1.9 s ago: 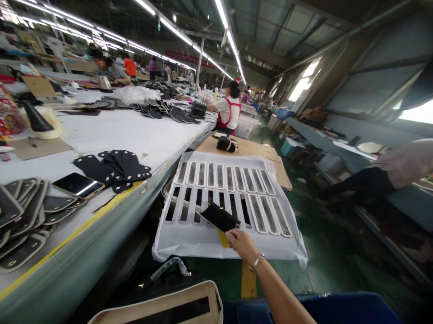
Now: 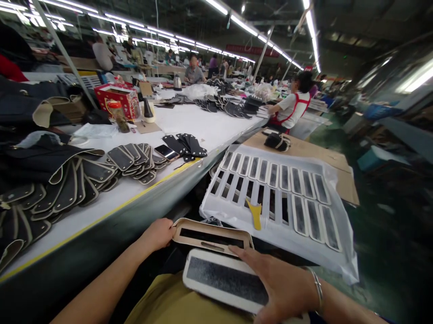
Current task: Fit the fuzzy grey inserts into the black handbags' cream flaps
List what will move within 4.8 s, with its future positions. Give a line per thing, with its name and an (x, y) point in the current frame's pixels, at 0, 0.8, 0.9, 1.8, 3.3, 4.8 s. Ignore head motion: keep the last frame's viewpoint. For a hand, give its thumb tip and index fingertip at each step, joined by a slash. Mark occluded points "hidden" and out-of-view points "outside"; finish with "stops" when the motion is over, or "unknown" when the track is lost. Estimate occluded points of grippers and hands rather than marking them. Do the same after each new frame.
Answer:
black handbag with cream lining: (211, 241) (197, 239) (188, 239) (205, 253) (199, 249) (208, 245)
fuzzy grey insert with cream border and black pocket: (230, 282) (249, 278) (249, 256) (209, 225) (201, 236) (210, 234)
left hand: (174, 228)/(171, 237) (175, 230)/(171, 239) (174, 231)/(171, 239) (173, 230)/(172, 239) (175, 225)/(171, 234) (186, 255)/(191, 250)
right hand: outside/(234, 244) (266, 281)/(252, 267) (265, 257)/(255, 249) (235, 231)/(220, 210) (214, 254)/(202, 227) (214, 247)/(204, 225)

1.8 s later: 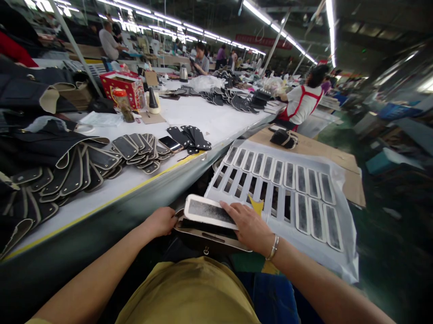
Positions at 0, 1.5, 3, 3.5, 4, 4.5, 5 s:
black handbag with cream lining: (206, 243) (201, 238) (210, 236) (211, 237) (209, 236) (211, 238) (215, 237)
fuzzy grey insert with cream border and black pocket: (213, 214) (204, 228) (211, 229) (211, 227) (210, 226) (211, 228) (219, 230)
left hand: (176, 219)/(174, 227) (177, 214)/(173, 223) (187, 243)/(193, 239) (188, 242)/(188, 242) (186, 244)/(189, 244) (194, 247)/(203, 234) (195, 242)/(204, 235)
right hand: (237, 223)/(223, 202) (215, 245)/(205, 218) (215, 238)/(206, 217) (214, 238)/(207, 215) (212, 243)/(207, 215) (213, 245)/(207, 217) (245, 232)/(246, 236)

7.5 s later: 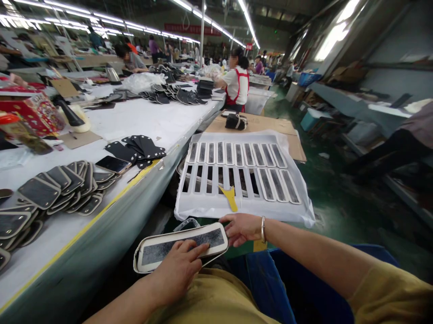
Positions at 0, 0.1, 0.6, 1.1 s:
left hand: (195, 270)/(198, 271) (192, 271)/(198, 270) (197, 273)/(204, 261) (210, 265)/(219, 237)
right hand: (224, 234)/(219, 225) (224, 241)/(223, 235) (227, 234)/(234, 240) (227, 230)/(236, 239)

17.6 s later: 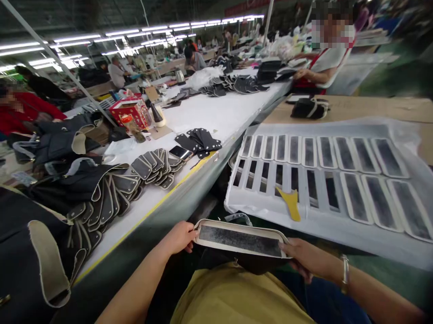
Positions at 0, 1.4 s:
left hand: (198, 232)/(196, 240) (202, 222)/(198, 234)
right hand: (275, 242)/(284, 255) (289, 246)/(279, 246)

